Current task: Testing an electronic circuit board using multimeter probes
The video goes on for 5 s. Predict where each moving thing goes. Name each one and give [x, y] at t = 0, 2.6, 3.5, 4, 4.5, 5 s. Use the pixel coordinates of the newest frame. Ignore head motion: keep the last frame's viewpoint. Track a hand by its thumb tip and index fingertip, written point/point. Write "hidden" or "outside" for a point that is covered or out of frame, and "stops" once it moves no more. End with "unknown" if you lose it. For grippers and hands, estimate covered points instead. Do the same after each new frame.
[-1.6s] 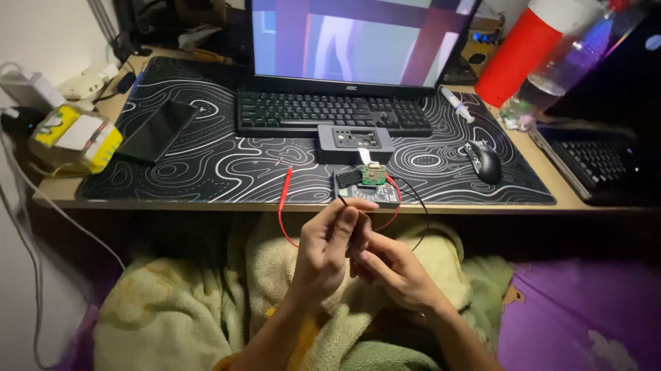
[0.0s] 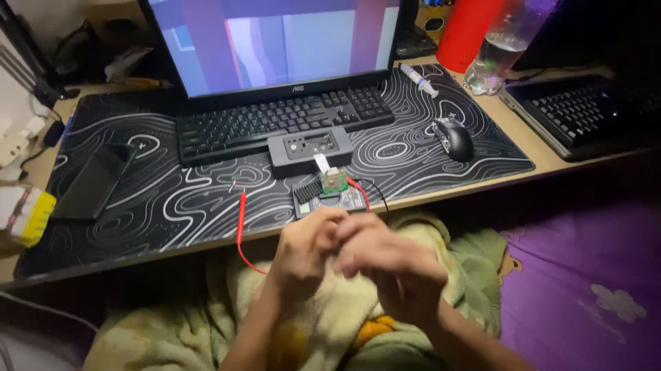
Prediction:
black multimeter probe with lead: hidden [373, 205] [406, 222] [396, 224] [398, 225] [391, 238]
left hand: [331, 223]/[348, 223] [340, 196]/[322, 234] [380, 305]/[416, 310] unknown
right hand: [377, 268]/[346, 266] [433, 186]/[426, 218] [425, 187]/[414, 211] [418, 185]/[408, 211] [420, 187]/[412, 212] [395, 201]/[389, 226]

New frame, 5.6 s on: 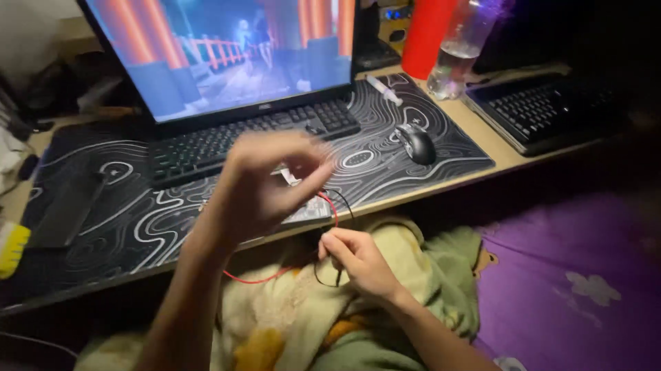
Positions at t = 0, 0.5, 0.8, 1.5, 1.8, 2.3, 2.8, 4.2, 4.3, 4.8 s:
black multimeter probe with lead: [339, 273] [337, 270] [339, 269] [336, 270] [336, 257] [334, 230] [337, 236] stops
small metal probe tip: [204, 198] [204, 198] [204, 198] [247, 204] [270, 206] [317, 212] [325, 215] [326, 219] stops
left hand: [345, 165]/[334, 170] [256, 212]/[253, 234] [156, 200]/[156, 204] [206, 201]/[205, 197] [219, 189]/[220, 189] [312, 216]/[315, 207] [324, 219]/[324, 214] [323, 224]/[330, 208] [325, 226]/[338, 215] [325, 223]/[330, 215]
right hand: [326, 232]/[322, 254] [326, 230]/[317, 233] [329, 232]/[318, 230] [320, 237]/[311, 236] [324, 220]/[315, 219] [331, 210]/[325, 203] [336, 212]/[331, 213] [334, 214]/[332, 211] [336, 213]/[334, 212] [335, 221]/[328, 218]

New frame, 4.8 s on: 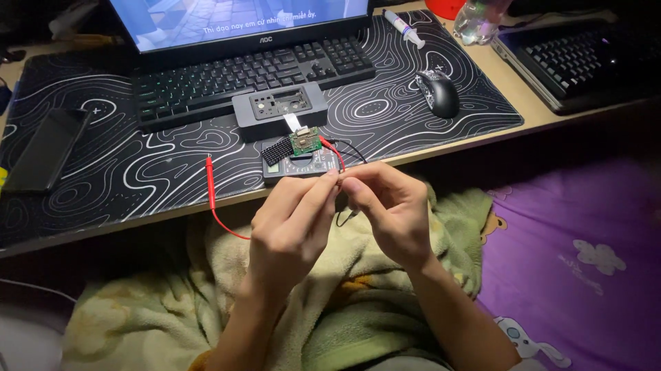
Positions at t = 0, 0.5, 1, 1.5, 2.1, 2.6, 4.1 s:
black multimeter probe with lead: [347, 200] [344, 199] [341, 197] [341, 205] [337, 200] [312, 216] [306, 215]
small metal probe tip: [337, 178] [339, 181] [340, 183] [338, 184] [336, 186] [314, 203] [303, 192]
left hand: [333, 181]/[339, 172] [330, 179]/[336, 173] [335, 188]/[341, 165] [335, 190]/[346, 176] [332, 188]/[336, 179] [301, 207]/[311, 201] [296, 198]/[301, 190]
right hand: [343, 180]/[336, 176] [347, 181]/[345, 172] [351, 181]/[346, 175] [344, 190]/[340, 179] [343, 190]/[340, 180] [371, 185]/[365, 190] [374, 264]/[374, 251]

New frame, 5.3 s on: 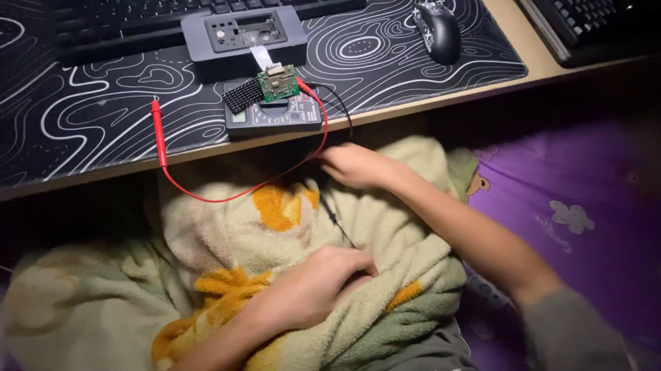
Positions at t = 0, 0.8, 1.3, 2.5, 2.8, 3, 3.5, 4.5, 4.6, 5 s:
black multimeter probe with lead: [330, 213] [330, 208] [330, 205] [316, 201] [309, 170] [312, 198] [292, 207] [305, 192] [307, 194] [301, 190]
small metal probe tip: hidden hidden hidden hidden [308, 161] [301, 176] [247, 183] [241, 180] [253, 180] [251, 183]
dark gray multimeter: [274, 112] [283, 110] [289, 111] stops
small green circuit board: [279, 82] [293, 83] [300, 82] stops
left hand: [377, 279]/[367, 287] [375, 269]/[368, 275] [378, 267]/[370, 274] [318, 176]/[328, 173] [299, 166]/[307, 160] [293, 181]/[300, 174] [240, 185]/[248, 177] [234, 181]/[243, 176] [240, 182]/[249, 176] [241, 184]/[250, 178]
right hand: [322, 170]/[309, 164] [330, 205]/[319, 206] [327, 153]/[349, 113] [320, 200]/[316, 195] [343, 207]/[343, 211] [320, 215]/[302, 175] [294, 230]/[289, 225] [321, 210]/[299, 205] [322, 212]/[298, 196] [331, 204]/[307, 191]

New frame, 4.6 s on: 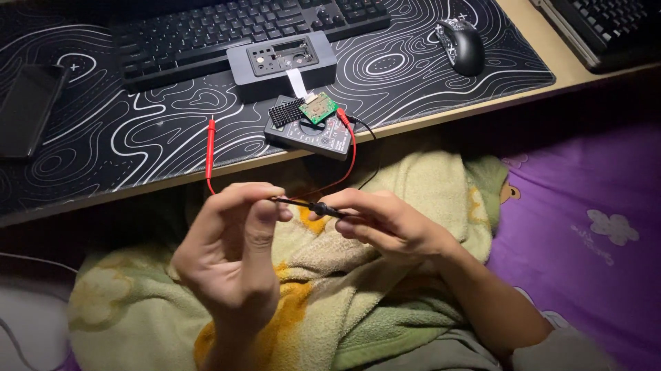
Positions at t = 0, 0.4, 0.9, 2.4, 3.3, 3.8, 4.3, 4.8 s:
black multimeter probe with lead: [324, 210] [319, 207] [315, 210] [321, 209] [331, 202] [327, 202] [343, 207] [354, 208]
small metal probe tip: [276, 199] [275, 201] [286, 207] [289, 210] hidden hidden hidden [309, 213]
left hand: [265, 201]/[272, 195] [266, 203]/[273, 197] [281, 210]/[284, 203] [281, 218]/[284, 211] [276, 209]/[281, 198] [300, 203]/[312, 220] [303, 207]/[310, 225] [295, 204]/[308, 197]
right hand: [339, 226]/[317, 211] [347, 219]/[325, 207] [339, 224]/[325, 208] [353, 218]/[335, 199] [357, 215]/[341, 194] [356, 210]/[339, 190] [366, 213]/[353, 196] [379, 210]/[371, 203]

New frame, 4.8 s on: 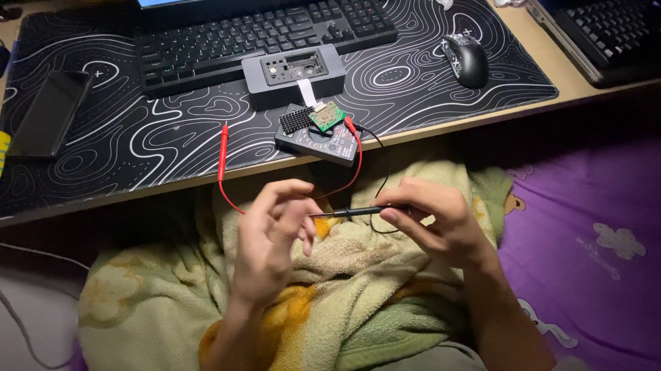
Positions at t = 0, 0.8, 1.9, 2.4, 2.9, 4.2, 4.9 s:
black multimeter probe with lead: [359, 211] [359, 228] [359, 222] [361, 225] [382, 202] [369, 202] [378, 201]
left hand: [303, 205]/[315, 200] [346, 228]/[334, 252] [333, 231]/[338, 218] [344, 222]/[347, 243] [351, 189]/[344, 173] [349, 195]/[345, 196] [354, 211]/[349, 201]
right hand: [384, 214]/[376, 207] [360, 241]/[353, 232] [368, 229]/[356, 218] [368, 225]/[352, 223] [387, 205]/[377, 200] [374, 204]/[361, 201] [380, 202]/[367, 198]

